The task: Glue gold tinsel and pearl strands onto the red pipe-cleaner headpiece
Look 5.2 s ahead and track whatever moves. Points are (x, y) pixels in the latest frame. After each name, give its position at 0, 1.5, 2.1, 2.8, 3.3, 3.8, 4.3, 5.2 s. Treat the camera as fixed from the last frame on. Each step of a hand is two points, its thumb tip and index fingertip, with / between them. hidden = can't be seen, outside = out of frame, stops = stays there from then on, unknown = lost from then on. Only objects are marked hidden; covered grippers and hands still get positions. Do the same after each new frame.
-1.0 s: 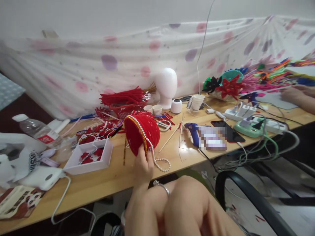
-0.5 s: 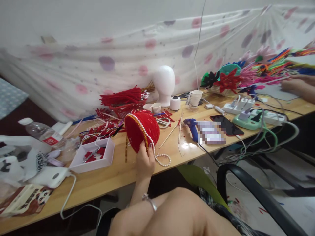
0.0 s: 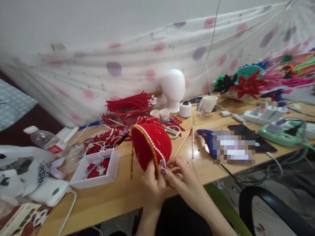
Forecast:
red pipe-cleaner headpiece: (152, 146) (154, 143) (150, 146) (151, 150) (149, 150) (149, 153) (151, 156) (150, 156)
white pearl strand: (159, 153) (158, 148) (160, 150) (170, 144) (166, 142) (162, 142) (157, 142) (160, 142)
blue hot glue gun: (209, 140) (209, 140) (209, 140) (209, 140) (209, 137) (200, 150) (189, 146) (194, 153)
left hand: (158, 164)/(158, 157) (159, 167)/(161, 156) (156, 156)/(153, 150) (158, 169)/(162, 168) (156, 169)/(155, 166) unknown
right hand: (163, 167)/(164, 167) (162, 159)/(160, 144) (170, 150)/(167, 148) (189, 145)/(189, 150) (201, 134)/(203, 140) (181, 150)/(185, 159) (173, 145)/(180, 153) (176, 151)/(186, 161)

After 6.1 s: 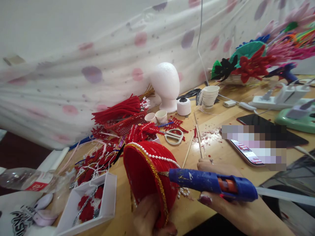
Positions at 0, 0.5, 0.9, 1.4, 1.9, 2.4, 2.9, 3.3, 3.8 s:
blue hot glue gun: (213, 183) (221, 195) (218, 191) (224, 204) (210, 187) (223, 172) (226, 143) (224, 145) (224, 145)
left hand: (171, 231)/(168, 202) (171, 231)/(168, 203) (173, 232)/(168, 204) (172, 230)/(167, 202) (174, 234)/(168, 202) (169, 226)/(168, 204) (168, 226)/(166, 204) (168, 226)/(166, 202) (167, 222)/(166, 199)
right hand: (188, 188)/(206, 198) (194, 202)/(210, 212) (192, 195)/(211, 208) (197, 210)/(215, 221) (197, 191)/(206, 209) (209, 168)/(217, 187) (214, 140)/(218, 150) (220, 158)/(234, 162) (172, 163)/(171, 166)

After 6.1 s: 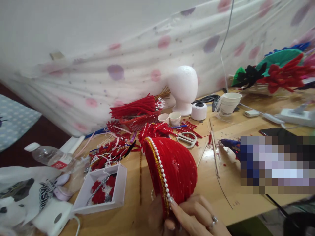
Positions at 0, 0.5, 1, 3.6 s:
red pipe-cleaner headpiece: hidden (165, 169) hidden (158, 163)
white pearl strand: hidden (159, 174) hidden (169, 162)

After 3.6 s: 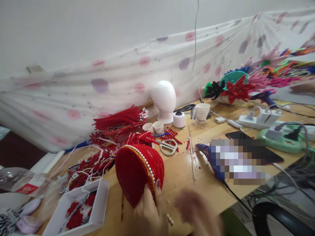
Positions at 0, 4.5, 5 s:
wooden stick: hidden (174, 127) (136, 136)
right hand: (185, 189)/(182, 198) (164, 140)/(169, 157) (140, 155)/(139, 161)

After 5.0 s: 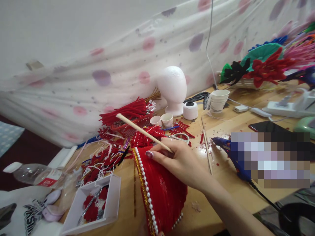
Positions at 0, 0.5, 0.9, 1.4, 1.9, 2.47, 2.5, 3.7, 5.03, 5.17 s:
red pipe-cleaner headpiece: hidden hidden (155, 175) (155, 176) (154, 174) (154, 173) (154, 173) (155, 173) (160, 165) (159, 165)
white pearl strand: hidden hidden (150, 185) (148, 183) (141, 181) (142, 181) (142, 181) (146, 179) (145, 171) (144, 171)
wooden stick: (144, 132) (210, 128) (183, 188) (196, 158) (214, 144) (206, 148) (205, 148) (204, 150) (188, 150) (188, 150)
right hand: (149, 154)/(149, 160) (169, 154)/(170, 170) (160, 182)/(154, 184) (179, 161)/(176, 164) (191, 157)/(198, 177) (194, 168)/(196, 185) (195, 168)/(197, 185) (200, 161)/(204, 186) (176, 165)/(187, 193) (177, 166)/(187, 194)

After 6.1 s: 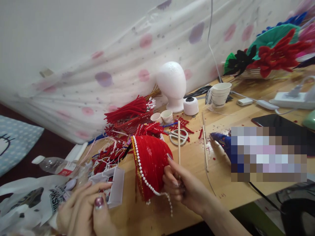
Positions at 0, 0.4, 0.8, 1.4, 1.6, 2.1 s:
white pearl strand: (144, 179) (147, 178) (149, 178) (152, 172) (153, 171) (150, 172)
left hand: (99, 192)/(111, 193) (123, 186)/(113, 172) (121, 185)/(125, 180) (114, 191)/(124, 194) (113, 191)/(123, 198) (122, 188)/(128, 184)
right hand: (168, 159)/(178, 183) (165, 164)/(177, 183) (165, 169)/(177, 184) (166, 168)/(179, 183) (166, 169)/(180, 183) (163, 169)/(179, 184)

